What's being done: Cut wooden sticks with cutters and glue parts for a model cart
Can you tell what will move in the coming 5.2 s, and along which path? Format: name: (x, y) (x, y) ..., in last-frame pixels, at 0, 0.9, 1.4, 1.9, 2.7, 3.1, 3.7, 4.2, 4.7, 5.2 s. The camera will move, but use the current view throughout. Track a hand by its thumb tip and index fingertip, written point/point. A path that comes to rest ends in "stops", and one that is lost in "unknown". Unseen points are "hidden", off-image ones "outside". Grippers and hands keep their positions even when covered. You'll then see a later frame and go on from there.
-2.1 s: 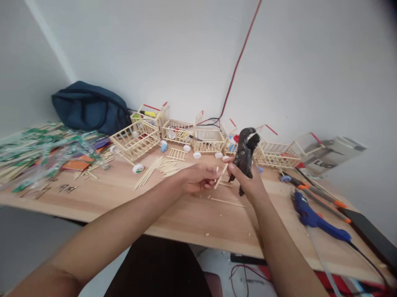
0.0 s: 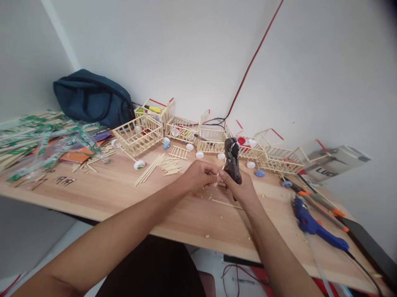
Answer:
black cutters: (232, 162) (245, 160) (239, 161) (236, 163) (226, 167) (222, 165) (219, 168) (221, 170) (224, 175) (226, 173)
wooden stick: (218, 177) (225, 176) (221, 174) (219, 151) (213, 154) (210, 154) hidden hidden hidden hidden
left hand: (224, 179)/(219, 181) (226, 183)/(225, 186) (229, 179)/(223, 183) (217, 159)/(214, 165) (207, 158)/(207, 159) (202, 159)/(204, 163) (201, 166)/(204, 166) (202, 167)/(205, 168) (205, 170)/(208, 171) (209, 170)/(209, 171)
right hand: (221, 171)/(223, 176) (230, 166)/(230, 174) (224, 168)/(226, 176) (234, 166)/(227, 176) (223, 170)/(225, 186) (219, 170)/(224, 185) (218, 174)/(223, 190) (217, 176)/(226, 191) (220, 181)/(229, 196) (221, 180)/(231, 196)

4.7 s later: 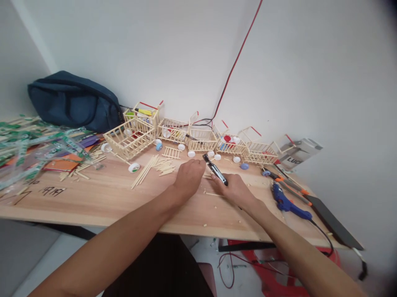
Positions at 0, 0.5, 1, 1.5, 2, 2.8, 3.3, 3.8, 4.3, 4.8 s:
black cutters: (215, 170) (216, 169) (218, 169) (218, 169) (228, 164) (222, 149) (234, 150) (219, 157) stops
wooden stick: hidden hidden hidden (208, 164) (210, 160) (209, 166) (213, 160) (207, 150) (207, 154) (206, 155)
left hand: (199, 168)/(201, 168) (201, 167)/(202, 168) (203, 167)/(203, 168) (204, 167)/(203, 168) (212, 163)/(210, 169) (216, 163)/(212, 170) (216, 164)/(214, 167) (211, 153)/(212, 152) (212, 158)/(212, 158) (210, 159)/(211, 159)
right hand: (212, 176)/(221, 188) (214, 175)/(223, 188) (215, 175)/(226, 189) (215, 176)/(225, 188) (224, 168)/(230, 185) (212, 159)/(213, 164) (223, 156)/(220, 161) (216, 165)/(213, 165) (216, 165)/(215, 174) (215, 165)/(216, 176)

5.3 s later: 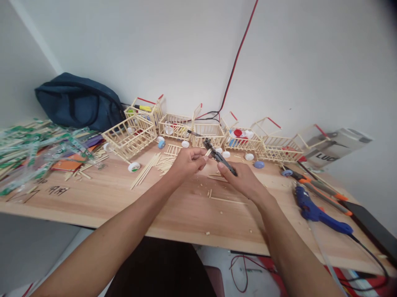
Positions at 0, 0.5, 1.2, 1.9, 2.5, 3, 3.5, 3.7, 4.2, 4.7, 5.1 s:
left hand: (211, 158)/(212, 159) (208, 157)/(211, 157) (210, 152)/(212, 157) (206, 149)/(203, 150) (171, 158)/(173, 161) (206, 153)/(201, 157) (207, 154)/(203, 155) (207, 154)/(204, 156) (208, 156)/(203, 159) (207, 150)/(203, 157) (208, 152)/(201, 161)
right hand: (217, 165)/(229, 178) (217, 163)/(227, 178) (220, 163)/(219, 174) (220, 160)/(222, 178) (219, 162)/(223, 178) (213, 166)/(220, 176) (217, 165)/(220, 179) (215, 166)/(222, 178) (214, 167)/(226, 178) (215, 166)/(222, 174) (215, 167)/(226, 173)

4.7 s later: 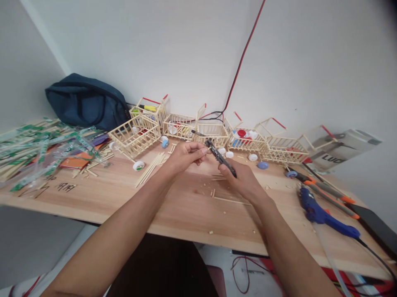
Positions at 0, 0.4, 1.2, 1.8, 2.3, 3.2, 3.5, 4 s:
right hand: (219, 165)/(225, 174) (219, 167)/(229, 173) (222, 164)/(220, 177) (217, 167)/(228, 176) (218, 166)/(226, 178) (226, 158)/(220, 177) (227, 159)/(216, 177) (221, 164)/(222, 180)

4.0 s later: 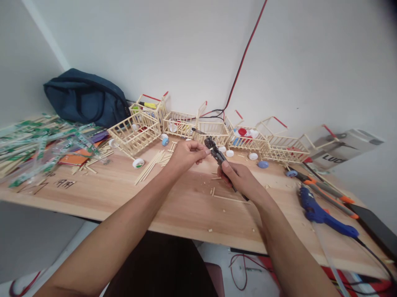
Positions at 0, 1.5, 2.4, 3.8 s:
black cutters: (220, 158) (234, 153) (258, 147) (282, 152)
left hand: (212, 151)/(207, 156) (216, 154)/(212, 149) (206, 145)/(201, 152) (222, 178)/(224, 180)
right hand: (221, 162)/(222, 179) (246, 147)/(215, 165) (274, 142)/(234, 151) (301, 147)/(273, 141)

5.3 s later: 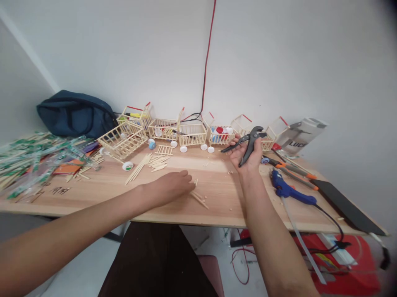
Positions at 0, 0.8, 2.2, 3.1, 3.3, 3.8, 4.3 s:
black cutters: (248, 144) (260, 142) (283, 141) (275, 141) (272, 142) (257, 138) (234, 137)
long wooden stick: (200, 200) (195, 189) hidden hidden hidden hidden hidden
small bunch of wooden sticks: (198, 196) (198, 181) hidden hidden hidden (204, 156) (203, 158)
left hand: (184, 189)/(186, 192) (190, 174)/(187, 178) (238, 174)/(240, 176) (205, 163)/(207, 166) (224, 164)/(225, 166) (192, 164)/(195, 165) (197, 165)/(198, 165)
right hand: (261, 135)/(242, 135) (274, 135)/(257, 133) (301, 135)/(278, 131) (290, 136)/(272, 132) (288, 137)/(270, 132) (270, 131)/(246, 134) (240, 134)/(222, 140)

